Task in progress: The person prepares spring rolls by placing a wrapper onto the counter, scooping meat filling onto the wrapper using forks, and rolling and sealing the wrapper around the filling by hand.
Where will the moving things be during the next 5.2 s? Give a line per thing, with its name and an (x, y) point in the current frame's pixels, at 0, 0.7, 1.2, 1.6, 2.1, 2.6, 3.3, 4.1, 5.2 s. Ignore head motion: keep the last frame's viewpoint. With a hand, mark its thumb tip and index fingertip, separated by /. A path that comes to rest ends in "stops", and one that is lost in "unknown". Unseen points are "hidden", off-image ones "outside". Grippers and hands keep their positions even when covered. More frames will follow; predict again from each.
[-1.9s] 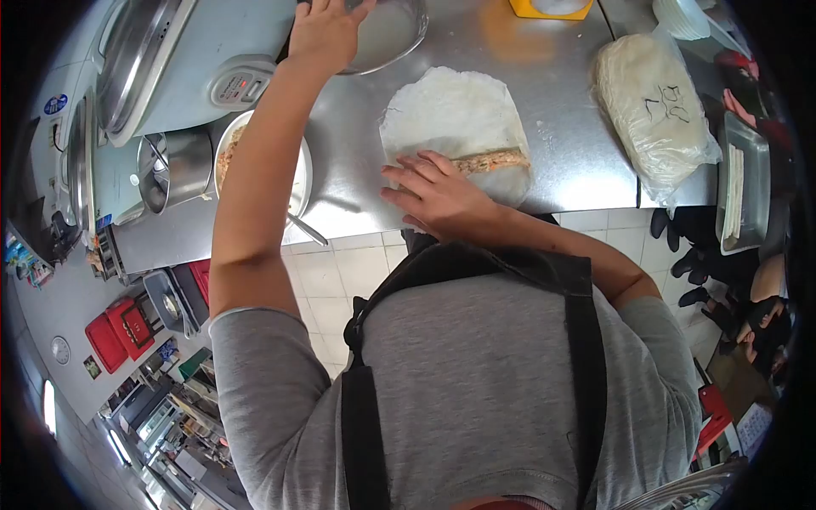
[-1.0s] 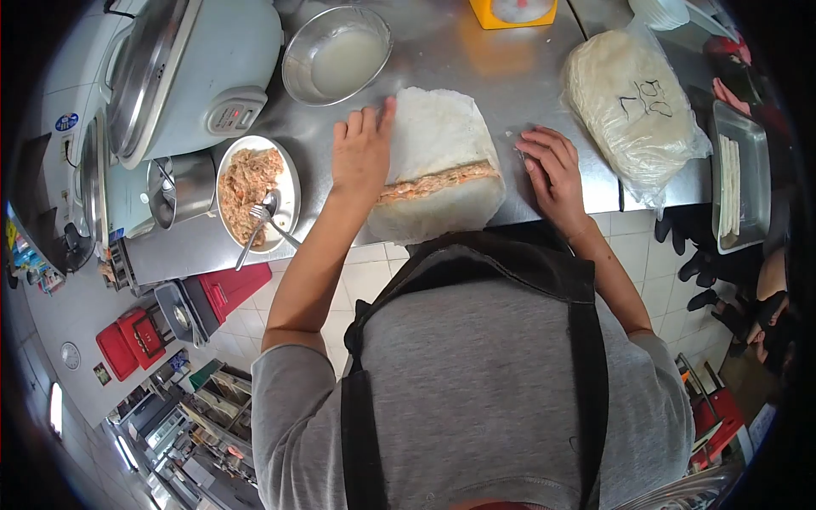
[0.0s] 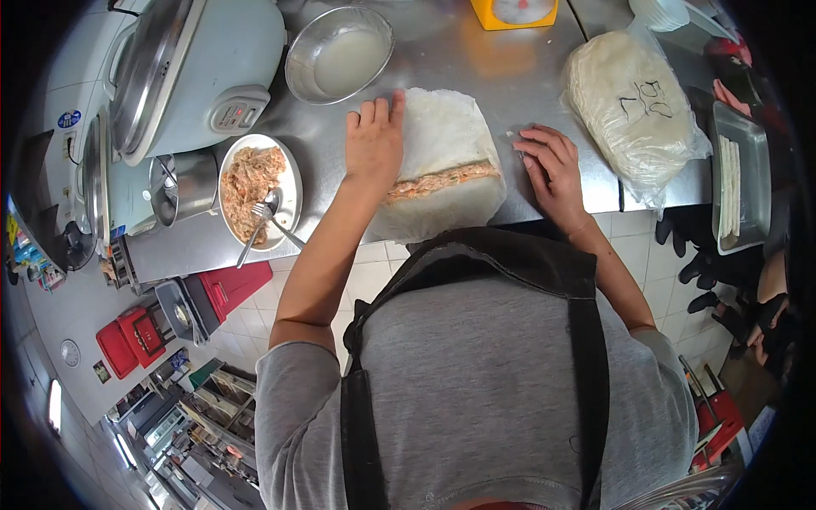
left hand: (386, 129)/(397, 92) (317, 77)/(337, 52) (397, 127)/(439, 102) (435, 132)/(476, 101) (414, 119)/(454, 83) (371, 147)/(400, 113) (366, 239)/(370, 224) (373, 233)/(384, 220) (363, 175)/(361, 171)
right hand: (529, 159)/(520, 145) (527, 159)/(519, 146) (531, 158)/(523, 145) (529, 160)/(521, 148) (530, 160)/(522, 147) (524, 167)/(518, 156) (514, 210)/(499, 198) (505, 207)/(499, 198) (492, 147)/(490, 142)

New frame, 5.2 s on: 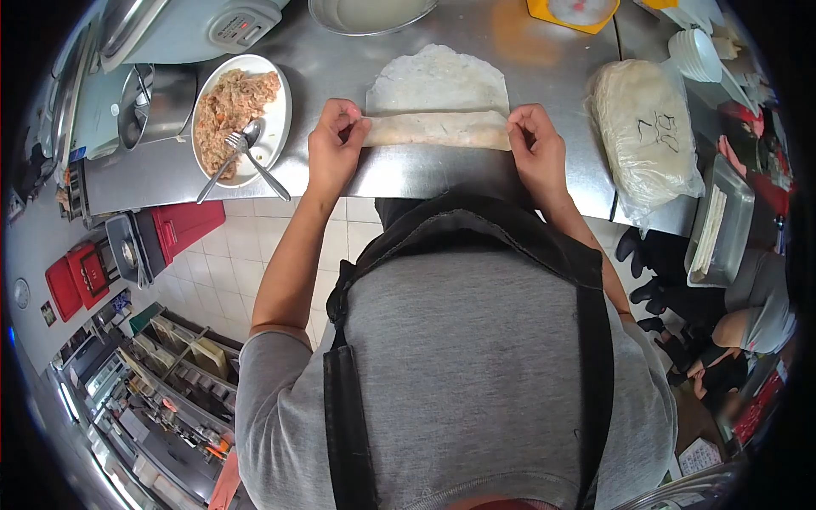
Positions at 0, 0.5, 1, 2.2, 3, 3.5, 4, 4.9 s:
spring roll wrapper with meat filling: (437, 117) (439, 122) (437, 122) (435, 123) (436, 130) stops
left hand: (363, 121)/(363, 116) (378, 137)/(376, 126) (387, 157)/(378, 125) (390, 150)/(390, 101) (421, 149)/(426, 88) (433, 150)/(432, 79) (417, 149)/(418, 81) (404, 155)/(400, 79)
right hand: (510, 126)/(509, 121) (507, 126)/(501, 125) (493, 157)/(497, 121) (491, 150)/(482, 114) (464, 149)/(446, 107) (452, 149)/(431, 103) (461, 152)/(440, 102) (475, 154)/(451, 101)

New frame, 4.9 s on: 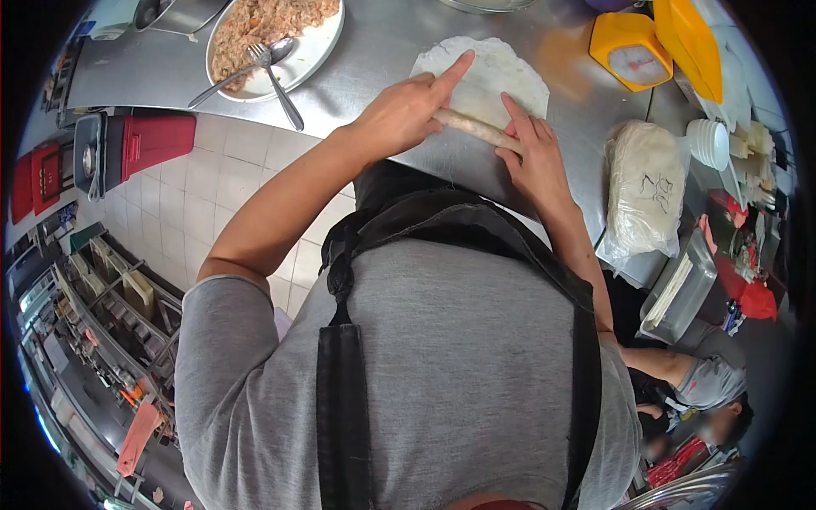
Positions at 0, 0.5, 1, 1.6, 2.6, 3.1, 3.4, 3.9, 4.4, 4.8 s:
spring roll wrapper with meat filling: (477, 120) (477, 121) (476, 127) (479, 116) (476, 110) (485, 104) (484, 100) (494, 92) (497, 87) (498, 82)
left hand: (435, 127)/(469, 55) (438, 128)/(478, 60) (467, 135)/(503, 68) (428, 120)/(459, 53) (460, 127)/(498, 86) (468, 110)/(504, 60) (468, 110)/(508, 65) (475, 101)/(509, 53) (476, 90)/(505, 35) (478, 87)/(506, 35)
right hand: (502, 152)/(504, 95) (500, 152)/(500, 95) (477, 139)/(478, 89) (518, 148)/(524, 127) (488, 130)/(485, 109) (492, 129)/(494, 108) (497, 122)/(497, 102) (501, 120)/(500, 93) (505, 112)/(507, 88) (511, 98)/(513, 82)

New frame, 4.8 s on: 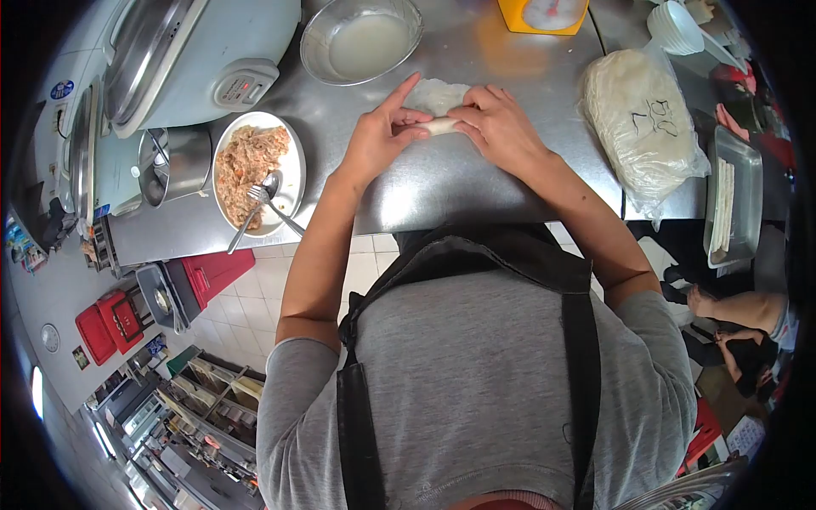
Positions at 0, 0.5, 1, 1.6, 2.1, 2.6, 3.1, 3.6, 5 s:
spring roll wrapper with meat filling: (440, 122) (439, 114) (428, 109) (426, 98) (422, 85) (422, 90) (453, 153) (435, 115) (496, 128)
left hand: (427, 138)/(419, 77) (433, 129)/(423, 68) (406, 131)/(399, 71) (417, 113)/(416, 69) (409, 93)/(409, 50) (414, 104)/(408, 52) (435, 179)/(429, 115) (352, 180)/(332, 141) (455, 167)/(464, 132)
right hand: (460, 129)/(453, 114) (459, 102)/(455, 93) (456, 114)/(448, 101) (448, 111)/(437, 93) (443, 92)/(428, 74) (444, 93)/(429, 80) (454, 198)/(438, 157) (409, 127)/(396, 77) (533, 110)/(495, 69)

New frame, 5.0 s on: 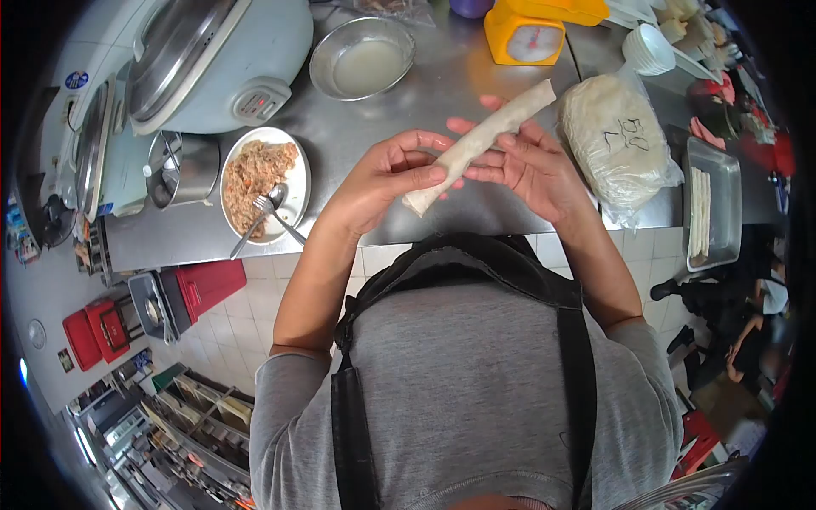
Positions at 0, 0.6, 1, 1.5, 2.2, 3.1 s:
spring roll wrapper with meat filling: (479, 143) (498, 147) (508, 135) (508, 133) (524, 128) (529, 165)
left hand: (446, 174)/(453, 148) (384, 116)/(376, 96) (481, 166)/(483, 140) (475, 145)/(466, 130) (509, 158)/(505, 137) (513, 165)/(528, 134)
right hand: (509, 128)/(479, 96) (514, 157)/(512, 109) (508, 152)/(513, 98) (496, 158)/(499, 98) (484, 163)/(500, 117) (516, 182)/(525, 128)

